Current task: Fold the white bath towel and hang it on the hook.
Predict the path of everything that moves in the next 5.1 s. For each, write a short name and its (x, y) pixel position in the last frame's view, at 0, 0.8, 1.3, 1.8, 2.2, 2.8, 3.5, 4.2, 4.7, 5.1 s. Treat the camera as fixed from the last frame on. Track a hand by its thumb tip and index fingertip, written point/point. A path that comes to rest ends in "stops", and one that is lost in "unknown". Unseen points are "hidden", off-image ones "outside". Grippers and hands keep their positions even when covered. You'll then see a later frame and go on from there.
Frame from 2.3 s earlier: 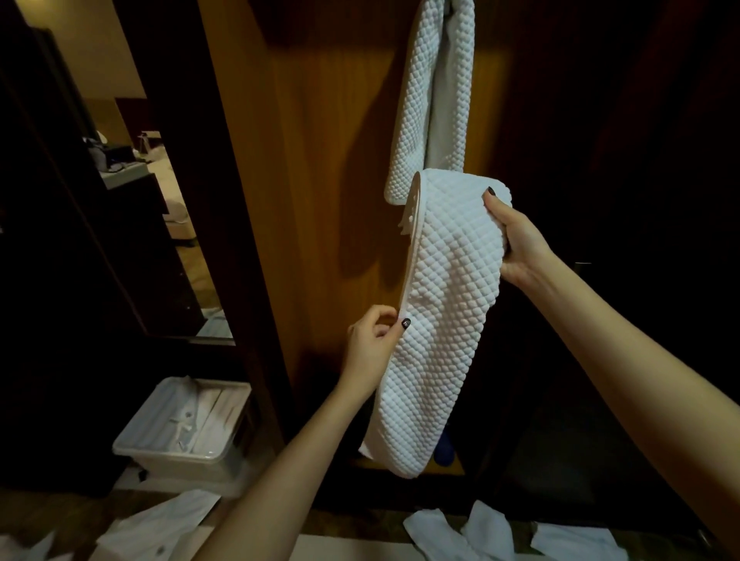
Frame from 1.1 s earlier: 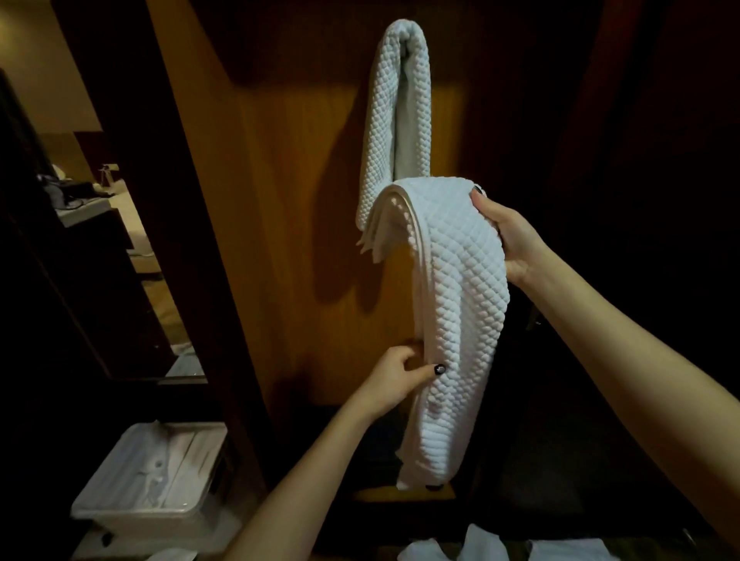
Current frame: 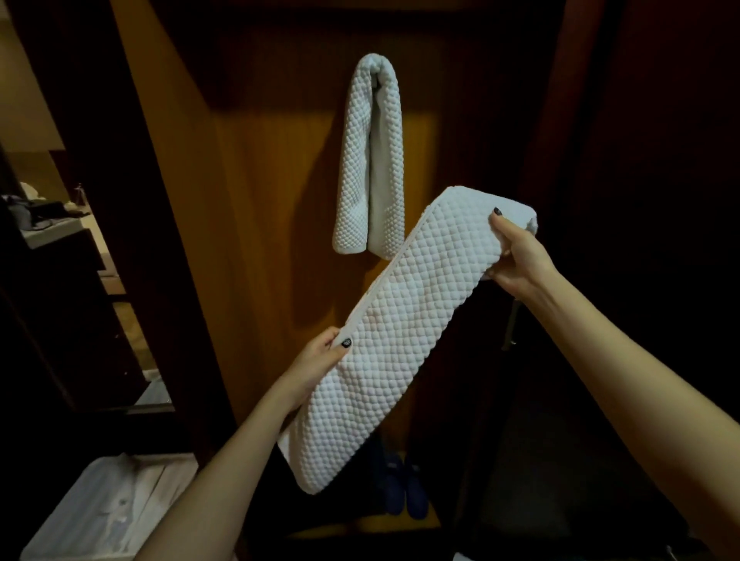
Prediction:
white textured bath towel: (422, 283) (353, 63) (348, 41) (358, 55) (366, 57) (361, 55) (359, 54) (362, 48) (362, 48) hidden
left hand: (352, 341)/(358, 341) (283, 86)/(287, 91) (297, 53)/(301, 63) (322, 78)/(325, 87) (333, 83)/(338, 87) (349, 59)/(356, 49) (345, 79)/(350, 59) (338, 91)/(341, 76) (319, 334)/(314, 310) outside
right hand: (485, 217)/(482, 220) (455, 28)/(442, 24) (426, 27)/(416, 31) (422, 71)/(415, 74) (425, 93)/(415, 98) (394, 42)/(390, 40) (397, 59)/(384, 68) (398, 71)/(396, 62) (346, 316)/(345, 295) outside/(234, 531)

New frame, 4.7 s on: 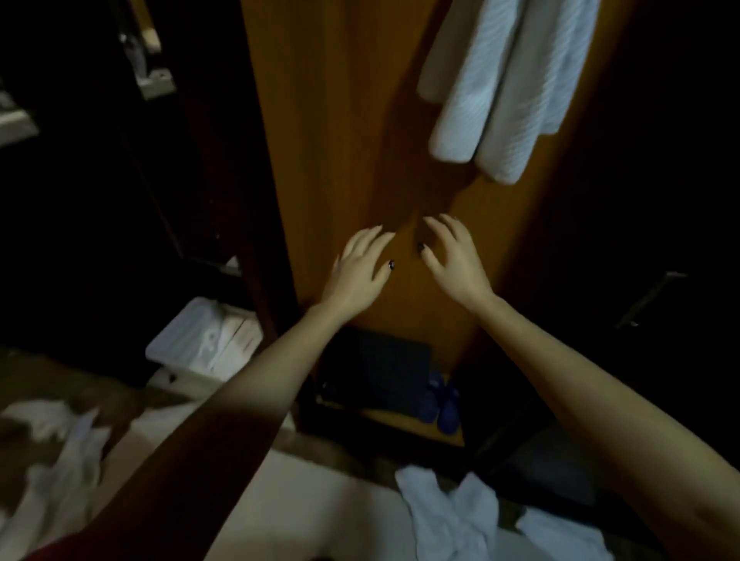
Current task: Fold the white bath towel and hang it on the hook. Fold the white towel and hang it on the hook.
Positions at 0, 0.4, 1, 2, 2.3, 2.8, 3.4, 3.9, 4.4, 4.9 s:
small white towel with red flower logo: hidden hidden outside outside outside outside outside outside (84, 393) (146, 383)
left hand: (387, 260)/(388, 230) (240, 476)/(233, 445) outside outside outside outside outside outside (79, 377)/(66, 365) (133, 325)/(126, 321)
right hand: (424, 247)/(429, 221) (272, 442)/(274, 411) outside outside outside outside outside (65, 536)/(35, 532) (81, 357)/(78, 364) (149, 319)/(162, 331)

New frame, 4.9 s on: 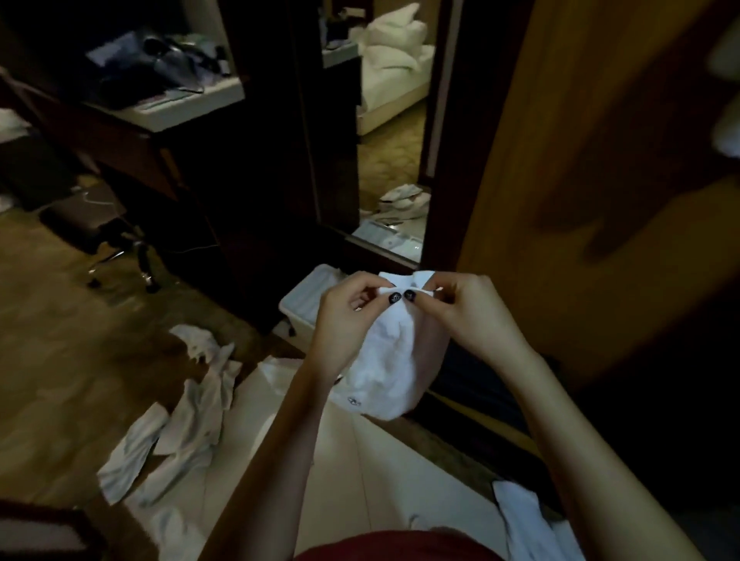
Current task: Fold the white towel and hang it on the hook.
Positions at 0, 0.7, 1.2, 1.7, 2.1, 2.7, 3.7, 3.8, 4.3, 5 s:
small white towel with red flower logo: (393, 353) (565, 401) outside outside outside outside outside outside outside outside
left hand: (394, 295)/(400, 292) (517, 319)/(521, 318) (699, 317)/(694, 316) outside outside outside outside/(739, 289) outside (717, 269)/(704, 265) outside
right hand: (408, 291)/(418, 306) (592, 358)/(624, 370) outside outside outside outside outside outside outside outside

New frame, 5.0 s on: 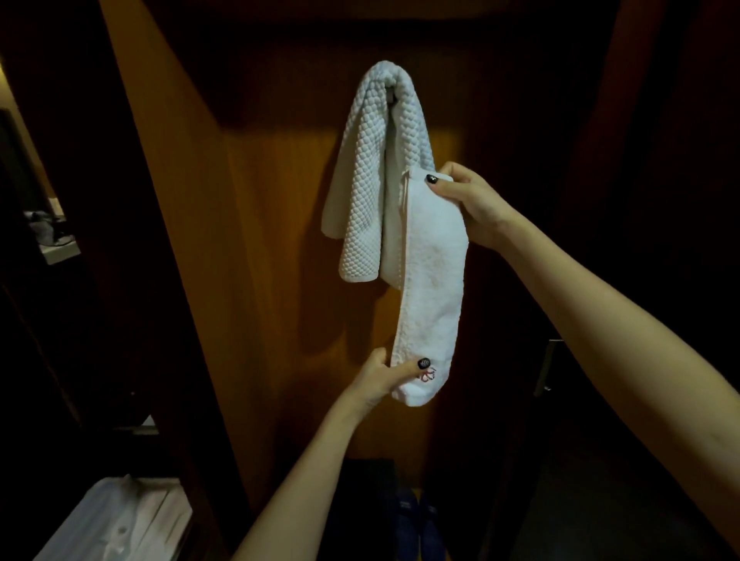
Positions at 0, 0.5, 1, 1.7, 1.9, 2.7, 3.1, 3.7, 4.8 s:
small white towel with red flower logo: (432, 283) (455, 280) (428, 268) (388, 112) (382, 55) (388, 81) (389, 68) stops
left hand: (428, 367)/(424, 361) (452, 348)/(442, 350) (373, 331)/(375, 307) (303, 117)/(307, 108) (303, 57)/(293, 39) (339, 117)/(342, 116) (355, 78)/(366, 70) (365, 164)/(357, 141) outside
right hand: (425, 188)/(445, 189) (452, 176)/(473, 177) (483, 191)/(501, 189) (494, 76)/(479, 56) (489, 31)/(479, 11) (435, 128)/(425, 126) (423, 71)/(406, 73) (438, 200)/(444, 179) outside

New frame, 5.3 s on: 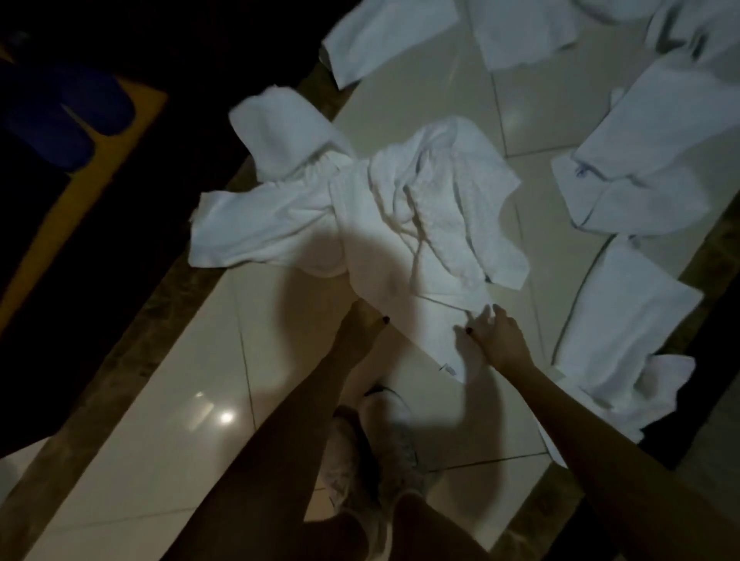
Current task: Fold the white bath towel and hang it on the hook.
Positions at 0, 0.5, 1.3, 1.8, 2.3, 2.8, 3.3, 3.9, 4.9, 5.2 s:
white textured bath towel with label: (422, 237) (424, 252) hidden hidden hidden hidden hidden hidden hidden hidden
right hand: (464, 329)/(495, 319) (484, 345)/(488, 359) unknown

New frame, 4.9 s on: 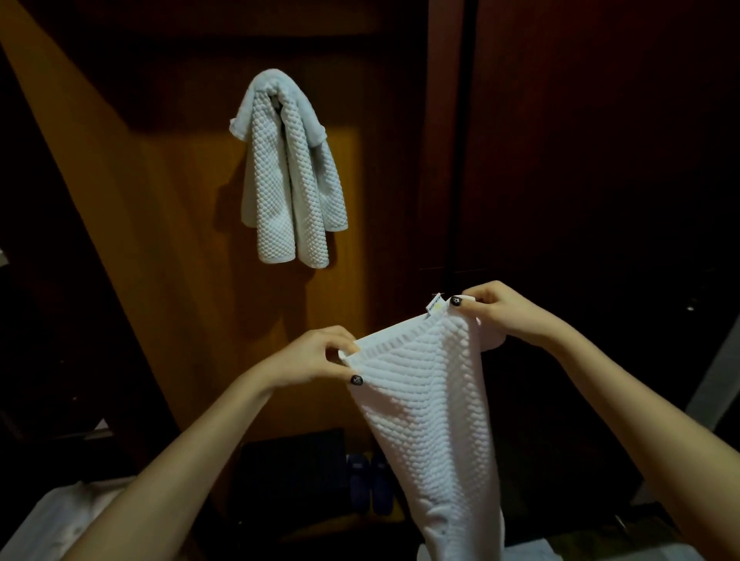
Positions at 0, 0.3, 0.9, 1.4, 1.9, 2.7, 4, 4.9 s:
white textured bath towel with label: (443, 445) (445, 464) (371, 442) (395, 454) (409, 461) (450, 470) (375, 455) (371, 416)
left hand: (360, 377)/(365, 364) (379, 334)/(377, 338) (346, 308)/(328, 310) (316, 316)/(282, 322) (300, 333)/(302, 296) (421, 339)/(415, 342) (345, 302)/(317, 301) (348, 285)/(348, 274)
right hand: (448, 298)/(458, 321) (473, 310)/(499, 331) (461, 354)/(482, 357) (444, 296)/(440, 285) (431, 300)/(433, 305) (474, 309)/(475, 313) (383, 274)/(395, 280) (376, 195)/(380, 189)

